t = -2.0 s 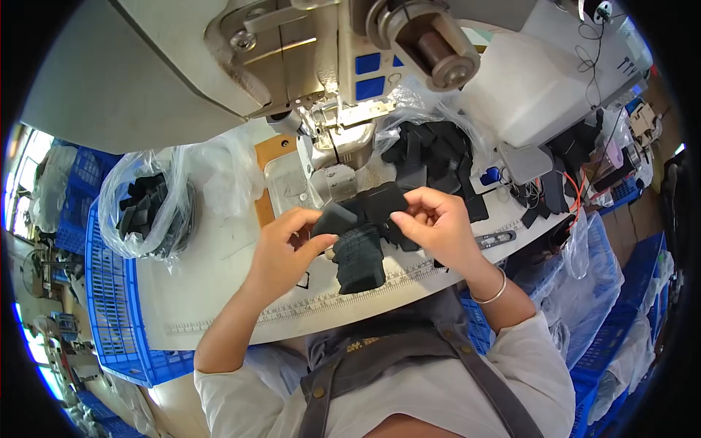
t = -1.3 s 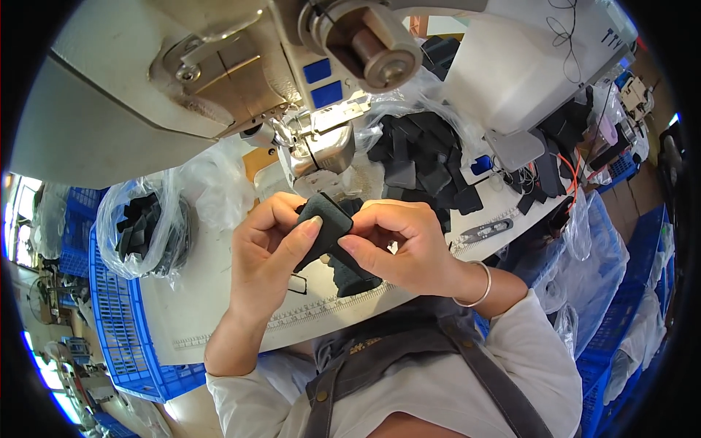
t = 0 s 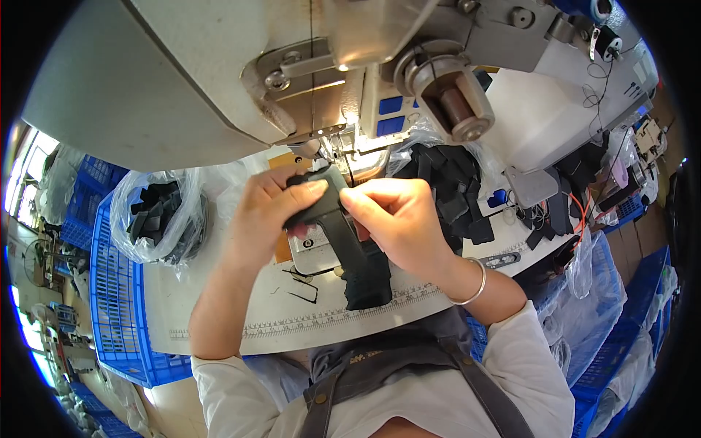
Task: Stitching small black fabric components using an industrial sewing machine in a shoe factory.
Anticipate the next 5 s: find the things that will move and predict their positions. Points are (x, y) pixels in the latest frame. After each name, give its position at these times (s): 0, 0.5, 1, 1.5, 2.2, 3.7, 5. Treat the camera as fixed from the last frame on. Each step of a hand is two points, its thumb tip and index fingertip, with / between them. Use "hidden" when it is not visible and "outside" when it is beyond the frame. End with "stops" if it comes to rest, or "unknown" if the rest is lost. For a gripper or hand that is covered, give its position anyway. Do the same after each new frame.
dark grey fabric patch: (313, 197) (312, 180) (314, 180) (308, 170) (294, 157) hidden hidden
black fabric piece with strap: (343, 239) (331, 219) (329, 218) (329, 212) (321, 190) hidden hidden
black fabric piece with strap: hidden hidden hidden hidden hidden (425, 158) (373, 258)
left hand: (320, 181)/(325, 192) (312, 165)/(321, 158) (315, 168)/(321, 161) (321, 174)/(312, 188) (306, 157)/(309, 158) (170, 193)/(163, 186) (347, 249)/(347, 245)
right hand: (348, 200)/(355, 222) (346, 186)/(352, 215) (343, 185)/(341, 206) (338, 221)/(337, 237) (330, 195)/(338, 224) (431, 179)/(420, 165) (374, 268)/(382, 263)

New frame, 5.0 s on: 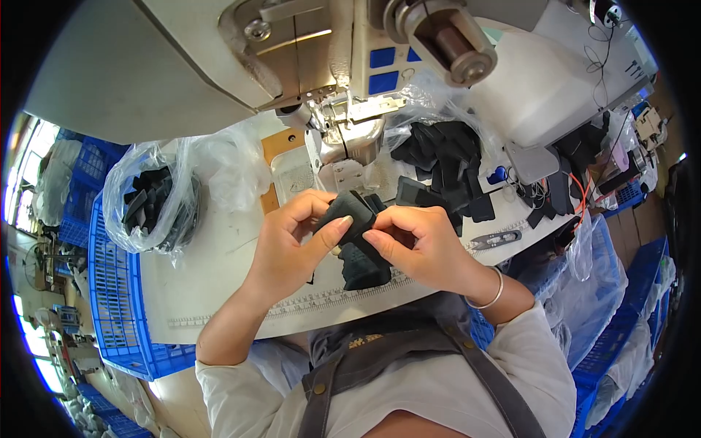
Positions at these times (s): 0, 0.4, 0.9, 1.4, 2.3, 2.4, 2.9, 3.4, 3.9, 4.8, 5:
dark grey fabric patch: (343, 217) (341, 221) (344, 214) (338, 200) (309, 159) (310, 158) (307, 157) (305, 146) (303, 143) (286, 130) (287, 128)
black fabric piece with strap: (369, 234) (364, 249) (375, 254) (370, 239) (327, 200) (327, 199) (323, 196) (324, 192) (324, 190) (311, 162) (311, 161)
left hand: (342, 225)/(341, 221) (343, 227)/(331, 231) (349, 224)/(339, 227) (341, 200)/(341, 203) (307, 142)/(313, 135) (309, 141)/(314, 133) (302, 141)/(308, 133) (305, 145)/(308, 157) (316, 151)/(311, 164) (298, 124)/(301, 125) (299, 122)/(302, 124)
right hand: (371, 244)/(379, 240) (366, 244)/(374, 240) (371, 230)/(373, 238) (370, 207)/(377, 212) (339, 160)/(345, 191) (340, 159)/(344, 191) (335, 160)/(338, 186) (333, 170)/(335, 192) (329, 195)/(328, 211) (321, 163)/(333, 193) (319, 165)/(331, 194)

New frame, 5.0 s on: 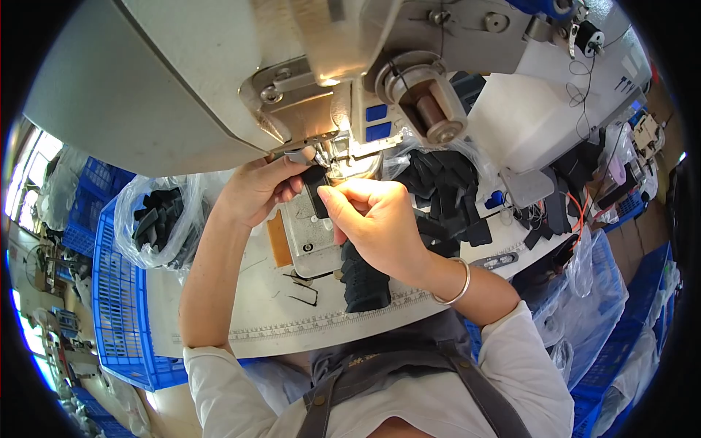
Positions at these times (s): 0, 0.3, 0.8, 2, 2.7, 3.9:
dark grey fabric patch: hidden hidden (358, 243) (356, 258) (360, 268) (363, 272)
black fabric piece with strap: hidden hidden (477, 231) (433, 247) (378, 277) (393, 297)
left hand: (306, 155)/(309, 156) (306, 169)/(309, 164) (140, 210)/(127, 196) (354, 266)/(345, 255) (355, 268)/(346, 270) (362, 277)/(357, 269)
right hand: (324, 196)/(335, 223) (331, 207)/(333, 226) (492, 237)/(491, 229) (451, 242)/(445, 236) (383, 283)/(386, 268) (391, 276)/(398, 279)

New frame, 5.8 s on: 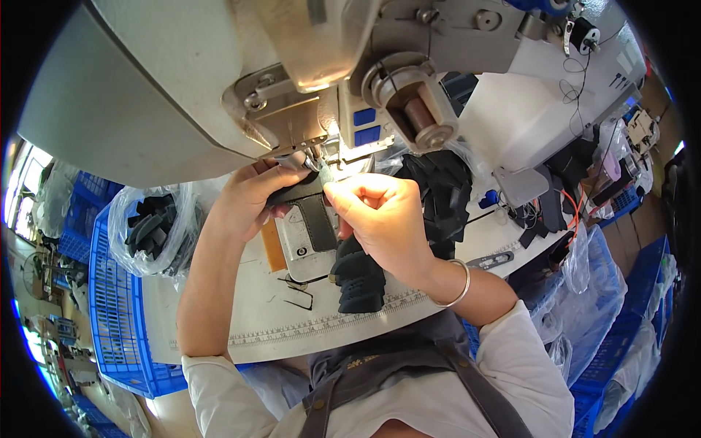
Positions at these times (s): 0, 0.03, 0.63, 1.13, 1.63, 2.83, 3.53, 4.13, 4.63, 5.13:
dark grey fabric patch: (301, 186) (301, 187) (299, 176) (289, 162) (289, 161) hidden hidden hidden hidden hidden
black fabric piece with strap: (318, 221) (317, 222) (319, 220) (311, 197) (311, 200) hidden hidden hidden hidden hidden
dark grey fabric patch: hidden hidden hidden hidden hidden (358, 260) (354, 264) (358, 266) (349, 256) (339, 263)
black fabric piece with strap: hidden hidden hidden hidden hidden (413, 221) (445, 210) (427, 229) (376, 241) (361, 283)
left hand: (299, 169)/(303, 170) (299, 170)/(303, 171) (308, 180)/(311, 186) (297, 165)/(300, 162) (296, 163)/(299, 164) (353, 272)/(348, 248) (359, 264)/(344, 258) (364, 274)/(348, 252) (351, 256)/(342, 247) (338, 253)/(327, 255)
right hand: (333, 192)/(330, 206) (333, 193)/(330, 207) (323, 230)/(326, 244) (320, 206)/(331, 232) (320, 208)/(327, 232) (428, 233)/(428, 222) (456, 224)/(462, 225) (433, 244)/(441, 245) (390, 266)/(393, 256) (365, 281)/(366, 272)

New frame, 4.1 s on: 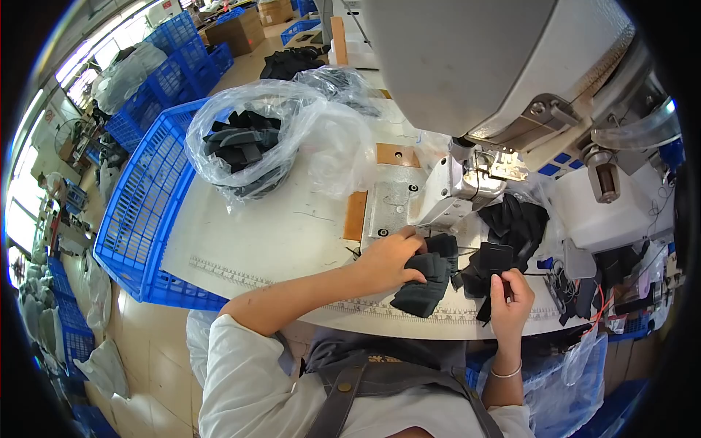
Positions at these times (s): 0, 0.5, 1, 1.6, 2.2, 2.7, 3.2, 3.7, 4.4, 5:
dark grey fabric patch: (424, 268) (442, 254) (443, 256) (444, 255) (452, 241) (441, 183) (437, 177) (437, 176) (434, 168) (431, 149)
black fabric piece with strap: (496, 263) (462, 252) (453, 280) (454, 299) (457, 285) (443, 224) (438, 214) (436, 213) (439, 213) (442, 186)
left hand: (426, 278)/(420, 251) (445, 254)/(439, 243) (450, 246)/(438, 243) (452, 258)/(440, 250) (455, 237)/(450, 244) (446, 167)/(450, 170) (440, 163)/(444, 160) (444, 163)/(445, 166) (443, 173)/(434, 181) (440, 151)/(442, 153)
right hand: (495, 278)/(501, 281) (464, 279)/(469, 271) (453, 281)/(457, 273) (460, 275)/(462, 283) (468, 260)/(468, 270) (464, 197)/(455, 222) (462, 192)/(453, 217) (464, 191)/(454, 217) (444, 216)/(433, 229) (451, 194)/(444, 224)

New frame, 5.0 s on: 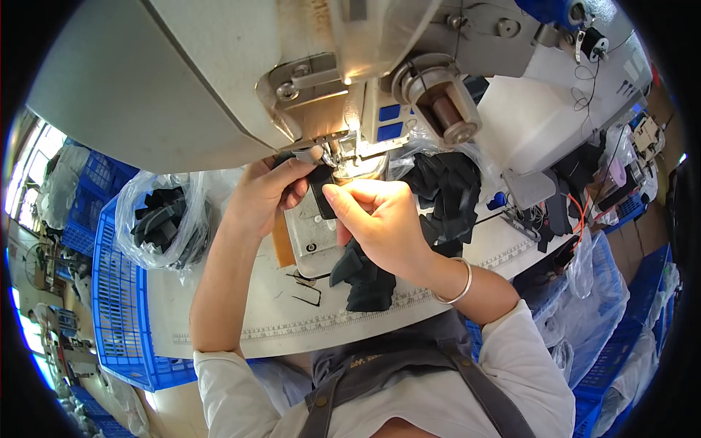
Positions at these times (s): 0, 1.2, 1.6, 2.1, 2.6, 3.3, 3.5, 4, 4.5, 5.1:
dark grey fabric patch: hidden (343, 267) (322, 244) (349, 247) (339, 245) (346, 256) (346, 257) (349, 248) (347, 231) (319, 189)
black fabric piece with strap: hidden (414, 254) (426, 211) (385, 229) (371, 270) (370, 279) (371, 280) (383, 282) (376, 267) (340, 228)
left hand: (309, 158)/(317, 156) (342, 280)/(327, 255) (332, 261)/(330, 248) (340, 241)/(356, 235) (341, 248)/(342, 249) (348, 259)/(339, 267) (346, 261)/(339, 268) (351, 255)/(344, 257) (342, 234)/(343, 236) (323, 176)/(324, 179)
right hand: (332, 197)/(341, 228) (421, 250)/(413, 242) (443, 217)/(444, 196) (403, 262)/(411, 265) (386, 284)/(387, 258) (373, 272)/(372, 263) (374, 273)/(373, 265) (376, 254)/(385, 257) (372, 238)/(379, 241) (349, 191)/(350, 212)

